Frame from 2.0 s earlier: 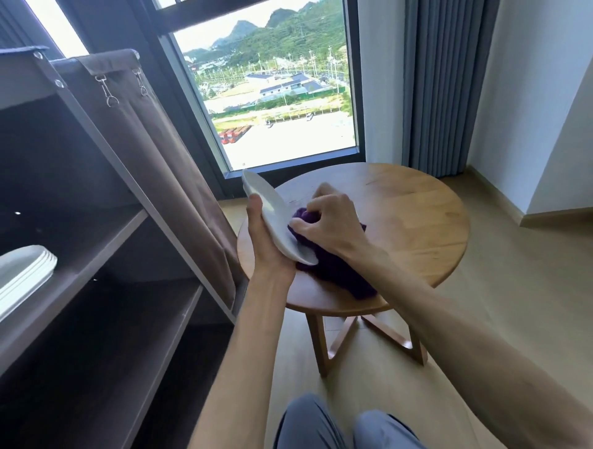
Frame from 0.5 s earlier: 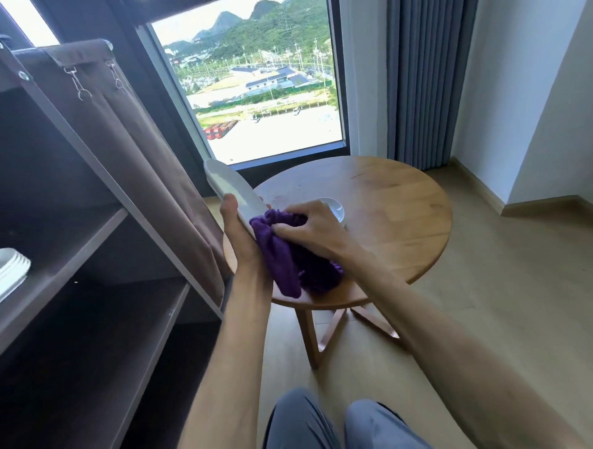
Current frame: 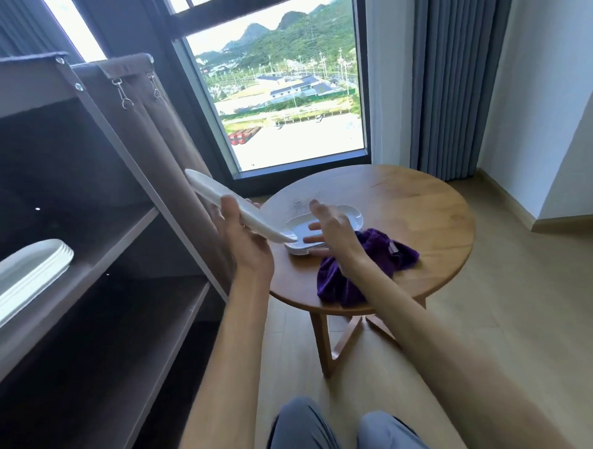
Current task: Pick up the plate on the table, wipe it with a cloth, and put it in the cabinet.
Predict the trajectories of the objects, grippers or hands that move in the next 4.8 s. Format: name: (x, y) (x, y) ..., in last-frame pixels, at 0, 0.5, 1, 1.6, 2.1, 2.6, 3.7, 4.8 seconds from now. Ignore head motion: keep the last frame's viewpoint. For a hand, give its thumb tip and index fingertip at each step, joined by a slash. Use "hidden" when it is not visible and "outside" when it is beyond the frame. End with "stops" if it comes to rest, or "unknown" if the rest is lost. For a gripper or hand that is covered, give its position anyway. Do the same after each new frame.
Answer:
white oval plate: (241, 206) (140, 237) (6, 259) (1, 278) (3, 283) (29, 258) stops
white oval plate: (315, 228) (315, 228) (315, 228) (315, 228) (315, 228) (315, 228) (311, 225) (311, 199)
purple cloth: (363, 264) (363, 264) (363, 264) (363, 264) (363, 264) (363, 264) (386, 240) (332, 222)
left hand: (236, 192)/(227, 192) (122, 262)/(20, 255) (4, 283)/outside outside outside (245, 223)/(238, 220) (273, 235)/(276, 241) (258, 194)/(296, 190)
right hand: (307, 205)/(311, 208) (177, 222)/(176, 212) (22, 205)/(53, 214) (14, 235)/(47, 230) (54, 234)/(61, 230) (309, 235)/(302, 230) (370, 209)/(382, 210) (270, 199)/(285, 193)

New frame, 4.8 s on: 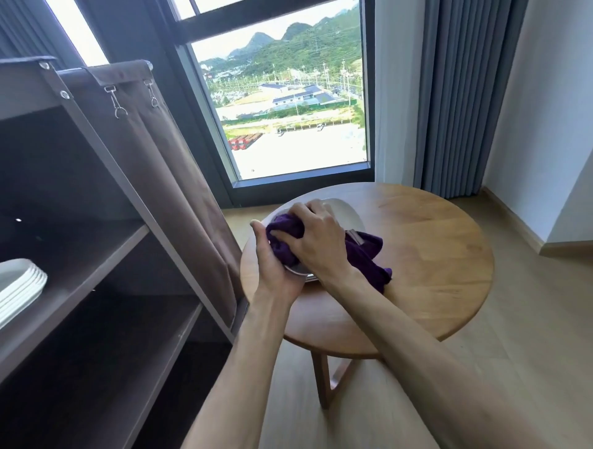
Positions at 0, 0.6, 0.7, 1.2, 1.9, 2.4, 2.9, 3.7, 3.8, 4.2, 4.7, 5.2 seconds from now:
white oval plate: (320, 231) (287, 237) (289, 238) (280, 246) (276, 243) (282, 250) (288, 223) (313, 227) (322, 229) (319, 232) (311, 256) (299, 249)
purple cloth: (338, 250) (350, 241) (353, 242) (312, 242) (321, 280) (331, 267) (300, 234) (353, 247) (351, 244) (340, 241) (342, 242) (346, 251)
left hand: (260, 220)/(302, 216) (254, 226)/(272, 219) (257, 228)/(274, 220) (254, 207)/(270, 200) (245, 236)/(271, 233) (259, 239)/(271, 233) (269, 205)/(277, 197) (262, 236)/(274, 227) (281, 253)/(285, 243) (316, 265)/(326, 262) (276, 199)/(295, 213) (281, 228)/(277, 219)
right hand: (273, 227)/(289, 219) (330, 201)/(327, 193) (332, 200)/(329, 187) (273, 206)/(265, 197) (297, 263)/(293, 259) (322, 218)/(322, 215) (276, 196)/(271, 191) (375, 194)/(376, 189) (375, 191)/(369, 187) (333, 172)/(322, 174) (298, 200)/(301, 199) (316, 197)/(320, 203)

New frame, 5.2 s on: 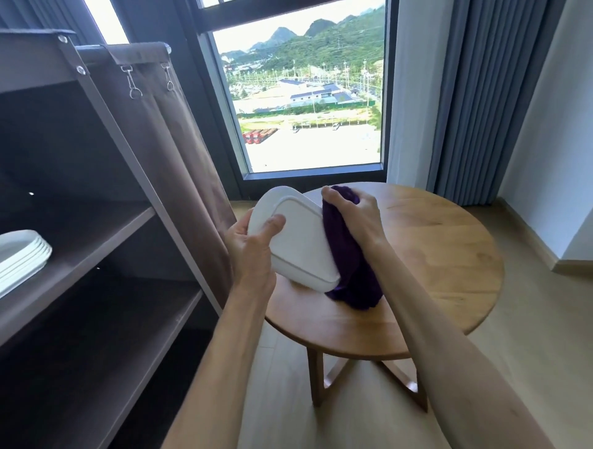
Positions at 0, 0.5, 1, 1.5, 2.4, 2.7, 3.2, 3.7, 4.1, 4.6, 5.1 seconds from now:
white oval plate: (299, 239) (279, 255) (286, 246) (294, 259) (276, 251) (289, 256) (311, 230) (301, 230) (282, 230) (265, 225) (271, 229)
purple cloth: (350, 250) (328, 251) (335, 245) (326, 248) (328, 267) (342, 265) (355, 243) (348, 254) (337, 261) (316, 273) (319, 257)
left hand: (284, 217)/(280, 209) (287, 248)/(279, 228) (284, 248)/(272, 242) (288, 251)/(281, 237) (230, 228)/(227, 237) (242, 243)/(211, 224) (313, 211)/(294, 213) (291, 223)/(285, 219) (260, 214)/(243, 225) (283, 202)/(299, 217) (264, 235)/(261, 232)
right hand: (323, 190)/(326, 197) (284, 208)/(297, 208) (320, 176)/(323, 188) (294, 194)/(299, 197) (323, 216)/(325, 226) (312, 218)/(321, 218) (340, 178)/(348, 184) (346, 193)/(351, 205) (316, 202)/(326, 209) (280, 215)/(293, 219) (315, 209)/(349, 190)

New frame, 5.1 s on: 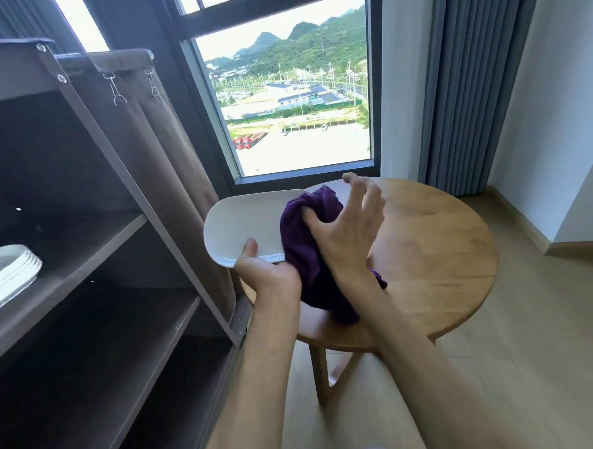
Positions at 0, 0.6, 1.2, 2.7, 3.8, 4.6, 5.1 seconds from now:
white oval plate: (265, 227) (269, 231) (292, 244) (102, 255) outside (1, 260) (1, 260)
white oval plate: (342, 245) (342, 245) (342, 245) (342, 245) (342, 245) (342, 245) (328, 249)
purple cloth: (315, 252) (322, 256) (323, 244) (327, 287) (327, 287) (327, 287) (384, 265)
left hand: (258, 233)/(255, 231) (267, 240)/(252, 222) (282, 250)/(278, 224) (134, 265)/(33, 243) outside (166, 216)/(154, 205) (290, 253)/(288, 260)
right hand: (308, 204)/(340, 183) (312, 230)/(316, 222) (323, 211)/(329, 211) (202, 228)/(201, 214) outside/(8, 240) (198, 200)/(193, 199) (357, 244)/(383, 237)

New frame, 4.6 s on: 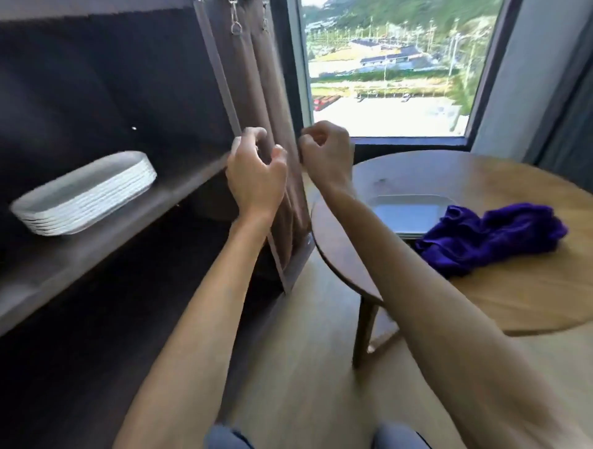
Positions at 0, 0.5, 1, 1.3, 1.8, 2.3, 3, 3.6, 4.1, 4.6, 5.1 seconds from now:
white oval plate: (406, 214) (425, 216) (428, 201) (435, 206) (407, 195) (435, 150) (401, 192) (413, 161) (389, 150) (431, 168) (402, 180)
purple cloth: (486, 237) (498, 246) (495, 243) (487, 234) (450, 205) (467, 165) (460, 218) (472, 171) (449, 180) (453, 192) (452, 183)
left hand: (274, 148)/(265, 136) (371, 216)/(370, 222) (370, 190)/(373, 191) (391, 194)/(404, 191) (369, 187)/(402, 190) (373, 134)/(412, 144) (370, 186)/(371, 180) (365, 136)/(383, 153) (373, 160)/(359, 154) (370, 165)/(382, 170) (378, 195)/(357, 178)
right hand: (304, 139)/(298, 137) (453, 221)/(484, 220) (469, 218)/(481, 223) (508, 186)/(497, 198) (419, 193)/(435, 174) (388, 156)/(381, 162) (432, 190)/(439, 187) (374, 173)/(375, 178) (418, 183)/(432, 196) (398, 192)/(394, 191) (424, 170)/(414, 179)

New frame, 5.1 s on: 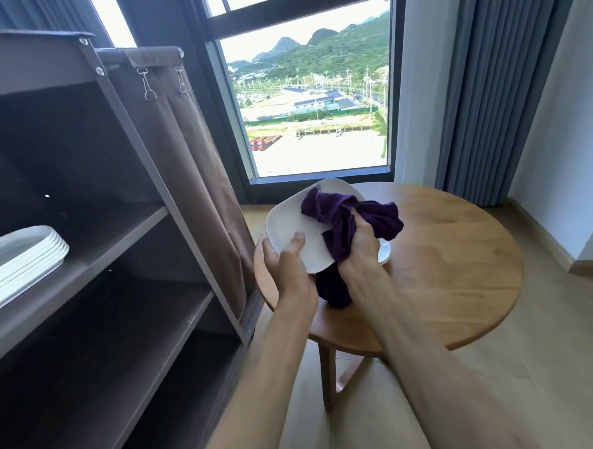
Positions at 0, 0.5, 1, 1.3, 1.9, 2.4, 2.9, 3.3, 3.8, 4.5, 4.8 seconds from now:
white oval plate: (313, 224) (303, 208) (311, 218) (316, 211) (304, 219) (319, 240) (301, 206) (341, 220) (328, 222) (296, 211) (340, 227)
purple cloth: (347, 227) (349, 233) (335, 230) (340, 215) (342, 239) (340, 236) (348, 206) (356, 209) (410, 185) (377, 234) (391, 207)
left hand: (301, 237)/(281, 223) (271, 192)/(263, 181) (289, 207)/(302, 218) (301, 221)/(286, 210) (280, 204)/(274, 197) (292, 223)/(299, 237) (360, 250)/(335, 217) (327, 237)/(320, 233) (301, 224)/(306, 225) (284, 219)/(285, 215) (324, 244)/(325, 233)
right hand: (338, 208)/(334, 216) (342, 208)/(340, 208) (327, 212)/(327, 207) (344, 187)/(340, 189) (343, 210)/(335, 214) (324, 219)/(330, 217) (337, 194)/(341, 194) (388, 168)/(359, 179) (397, 172)/(399, 172) (352, 235)/(365, 217) (377, 196)/(357, 201)

